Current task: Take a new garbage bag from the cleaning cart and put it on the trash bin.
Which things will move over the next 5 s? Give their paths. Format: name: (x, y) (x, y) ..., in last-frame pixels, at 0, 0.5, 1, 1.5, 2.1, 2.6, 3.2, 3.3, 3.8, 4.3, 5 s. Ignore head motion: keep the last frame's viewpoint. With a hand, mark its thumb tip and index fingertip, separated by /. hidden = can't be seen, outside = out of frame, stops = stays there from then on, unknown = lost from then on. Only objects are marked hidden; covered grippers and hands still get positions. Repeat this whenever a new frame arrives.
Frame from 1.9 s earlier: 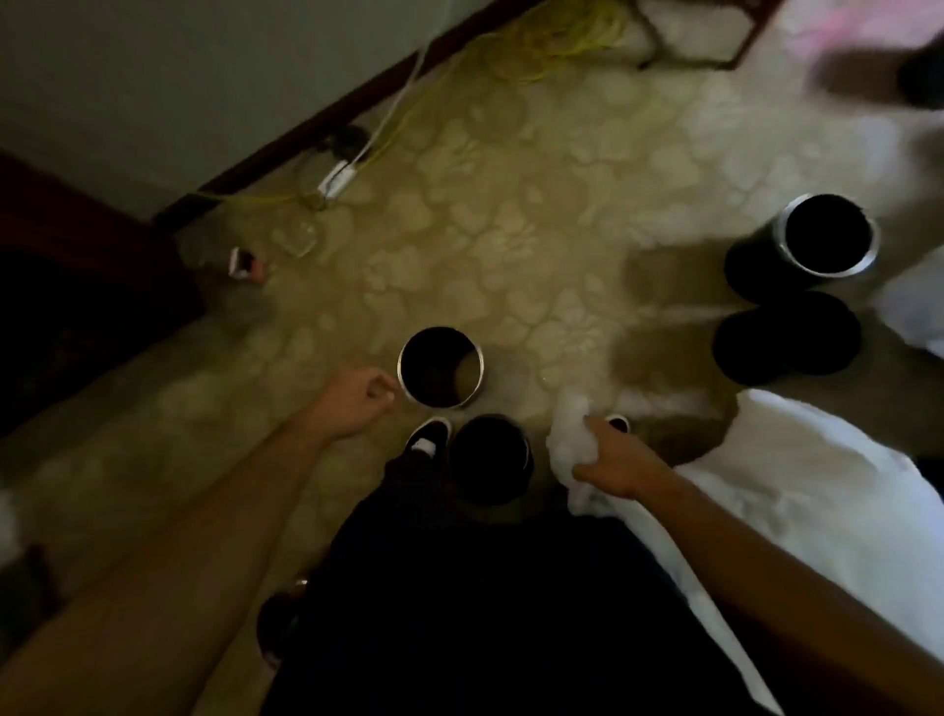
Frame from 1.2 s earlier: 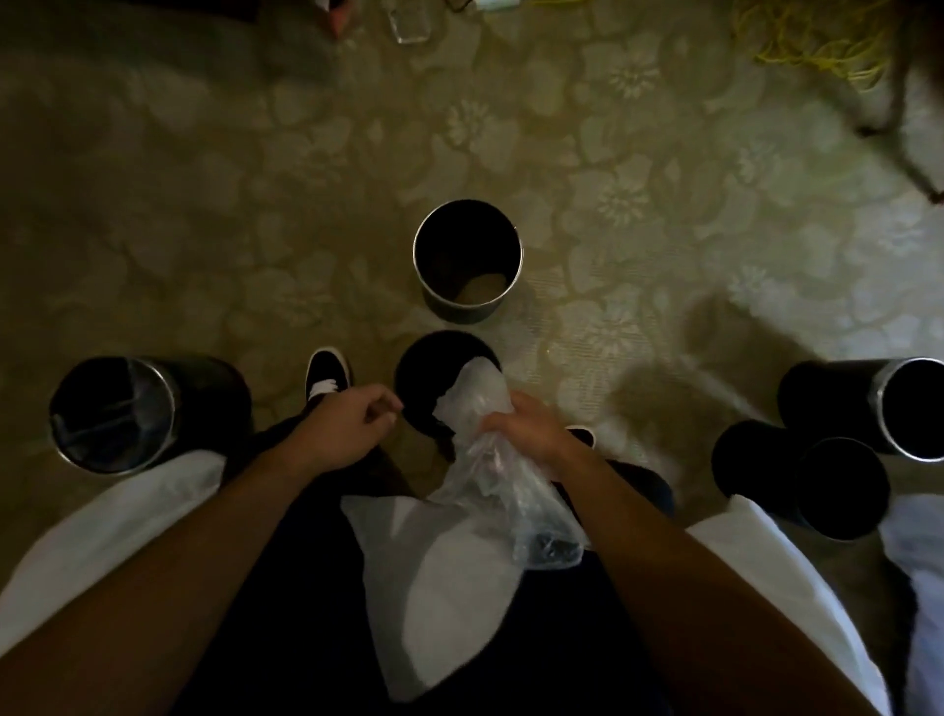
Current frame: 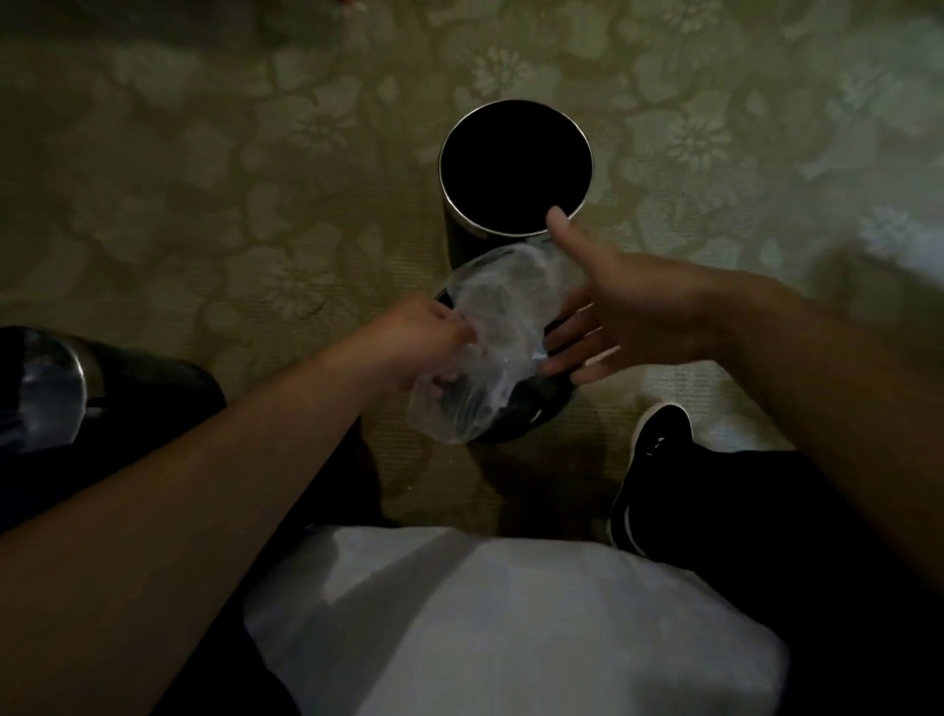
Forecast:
translucent plastic garbage bag: (494, 340) (496, 357) (512, 333) (500, 350) (523, 343) (579, 337) (496, 395) (495, 398) (507, 375) (503, 343) (506, 356)
left hand: (476, 337)/(480, 353) (459, 316)/(455, 334) (396, 329)/(405, 329) (444, 348)/(447, 370) (454, 329)/(463, 353) (510, 343)/(542, 270) (443, 459)/(465, 418) (436, 463)/(465, 418) (436, 373)/(449, 377) (437, 291)/(440, 268) (446, 290)/(430, 279)
right hand: (542, 222)/(539, 315) (555, 332)/(563, 336) (628, 325)/(636, 303) (534, 350)/(524, 296) (525, 428)/(518, 388) (533, 426)/(525, 411) (539, 419)/(534, 418) (543, 427)/(543, 421) (565, 385)/(571, 397) (552, 291)/(558, 273) (555, 289)/(566, 285)

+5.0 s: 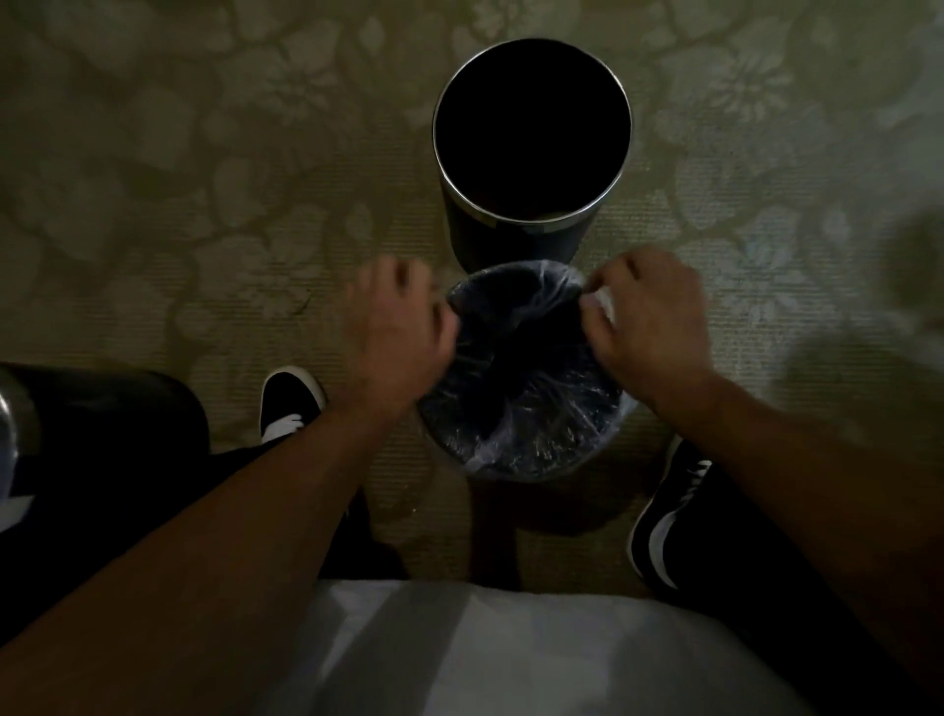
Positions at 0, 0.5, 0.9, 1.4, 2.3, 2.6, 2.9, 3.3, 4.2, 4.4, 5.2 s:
black bin sleeve with silver rim: (531, 149) (531, 149) (531, 149) (531, 149) (524, 154) (530, 115) (552, 24) outside (551, 310) (548, 311) (527, 351)
left hand: (446, 300)/(425, 285) (477, 419)/(465, 380) (530, 484)/(529, 465) (453, 399)/(448, 366) (452, 188)/(436, 113) (452, 140)/(439, 47) (429, 81)/outside unknown
right hand: (586, 296)/(599, 288) (554, 418)/(584, 404) (518, 348)/(509, 284) (565, 450)/(612, 421) (598, 172)/(613, 123) (613, 139)/(624, 72) (715, 36)/outside unknown

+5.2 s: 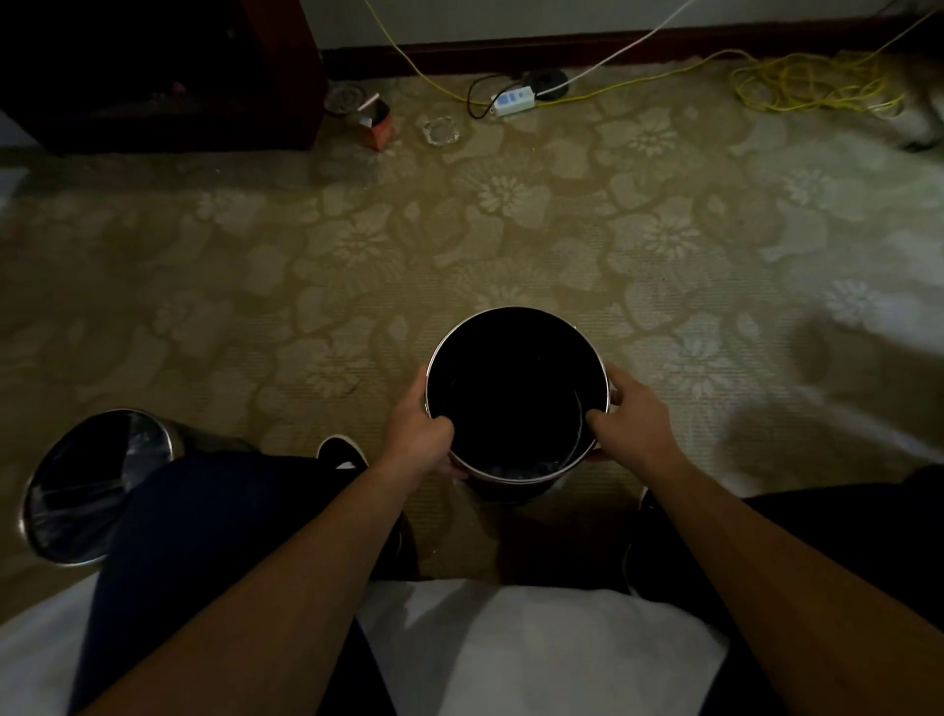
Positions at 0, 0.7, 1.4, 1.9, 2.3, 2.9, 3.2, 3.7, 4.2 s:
black bin sleeve with silver rim: (516, 402) (513, 422) (505, 427) (505, 427) (505, 427) (505, 427) (505, 427) (505, 427) hidden
left hand: (450, 431)/(456, 360) (459, 442)/(464, 384) (441, 452)/(456, 445) (458, 514)/(480, 485) (410, 385)/(435, 391) (284, 73)/(336, 86) outside/(54, 266) outside outside
right hand: (584, 414)/(580, 362) (572, 436)/(571, 388) (599, 443)/(587, 432) (631, 468)/(619, 455) (738, 430)/(718, 417) (911, 43)/(899, 9) outside outside outside

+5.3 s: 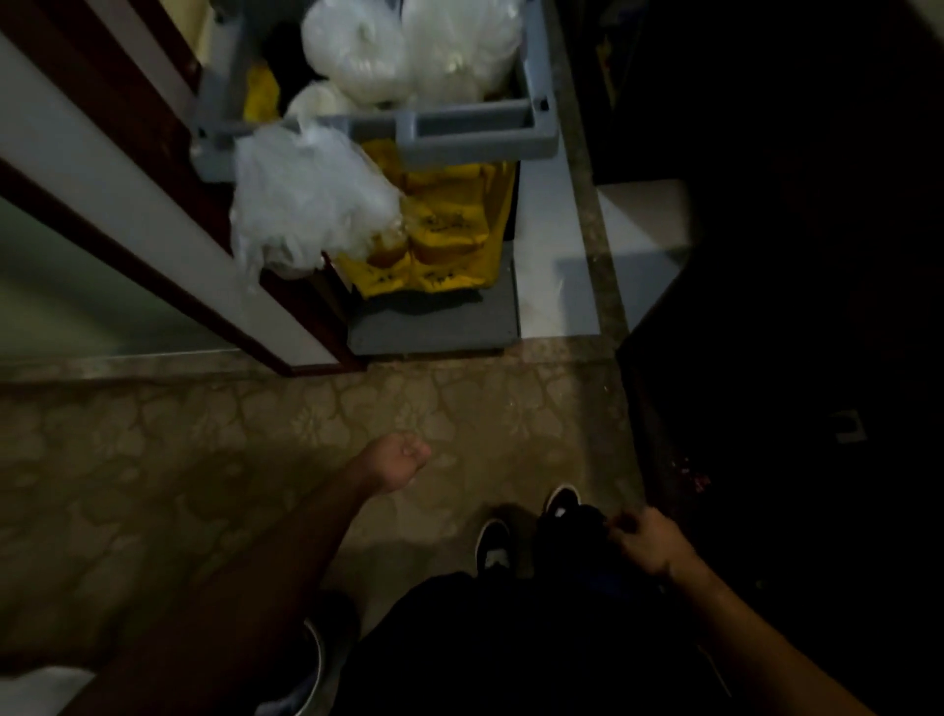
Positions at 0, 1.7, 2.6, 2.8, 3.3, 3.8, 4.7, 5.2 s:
translucent plastic garbage bag: (307, 199) (265, 169) (179, 111) (248, 133) (336, 391) outside outside outside
left hand: (428, 451)/(425, 466) (197, 113)/(206, 115) (161, 35)/(190, 66) (237, 101)/(249, 114) (350, 576)/(348, 554) outside outside outside
right hand: (609, 529)/(608, 538) (279, 88)/(283, 109) (222, 56)/(227, 102) (201, 84)/(223, 123) (300, 427)/(315, 423) outside outside outside

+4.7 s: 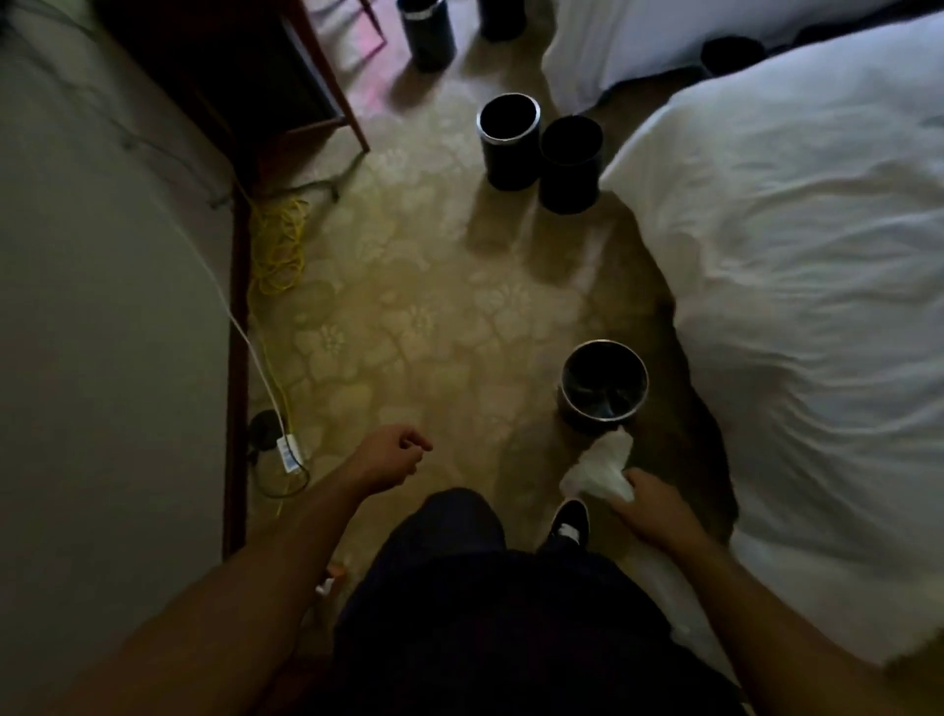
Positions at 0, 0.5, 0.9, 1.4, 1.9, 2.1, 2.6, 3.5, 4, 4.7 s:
translucent plastic garbage bag: (619, 495) (537, 254) (592, 201) (656, 112) outside outside outside outside outside outside
left hand: (414, 449)/(427, 453) (371, 364)/(379, 366) (416, 170)/(425, 174) (489, 72)/(496, 74) (494, 26)/(499, 31) outside outside outside outside outside
right hand: (609, 494)/(614, 490) (526, 254)/(526, 246) (580, 207)/(598, 213) (648, 108)/(655, 119) outside outside outside outside outside outside

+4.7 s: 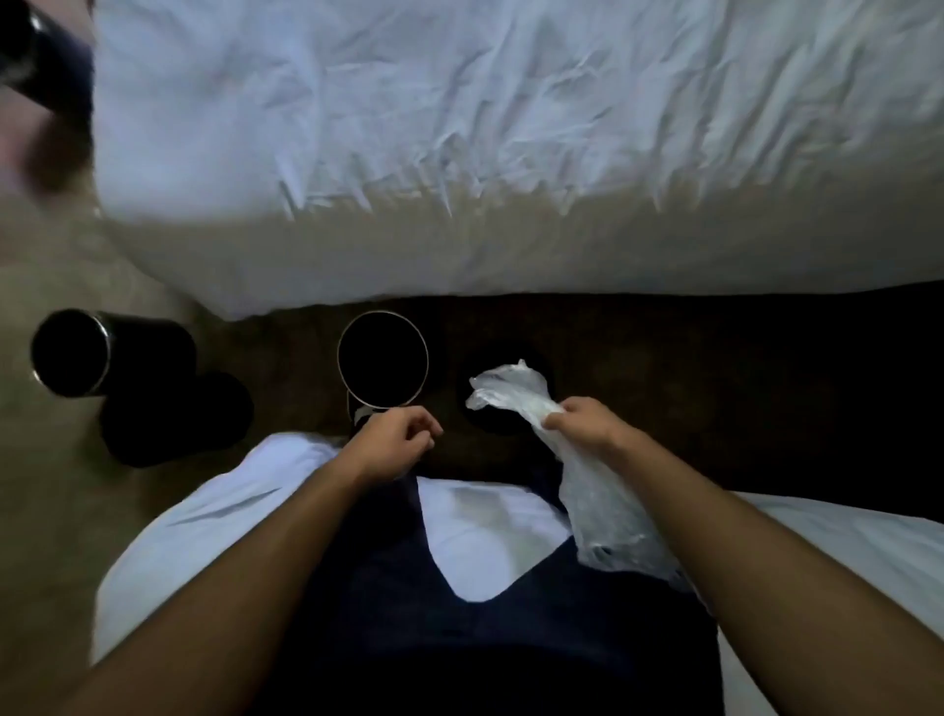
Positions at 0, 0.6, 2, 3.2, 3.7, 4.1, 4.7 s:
translucent plastic garbage bag: (583, 472) (534, 469) (501, 393) (501, 418) (498, 405) (505, 411) (505, 414)
left hand: (425, 438)/(441, 437) (470, 449)/(474, 445) (500, 408)/(478, 402) (497, 443)/(496, 422) (481, 439)/(481, 439) (471, 441)/(479, 436) (459, 419)/(468, 417)
right hand: (543, 421)/(548, 427) (505, 428)/(517, 429) (493, 415)/(486, 384) (498, 439)/(506, 427) (535, 447)/(509, 405) (533, 435)/(536, 438) (537, 416)/(545, 412)

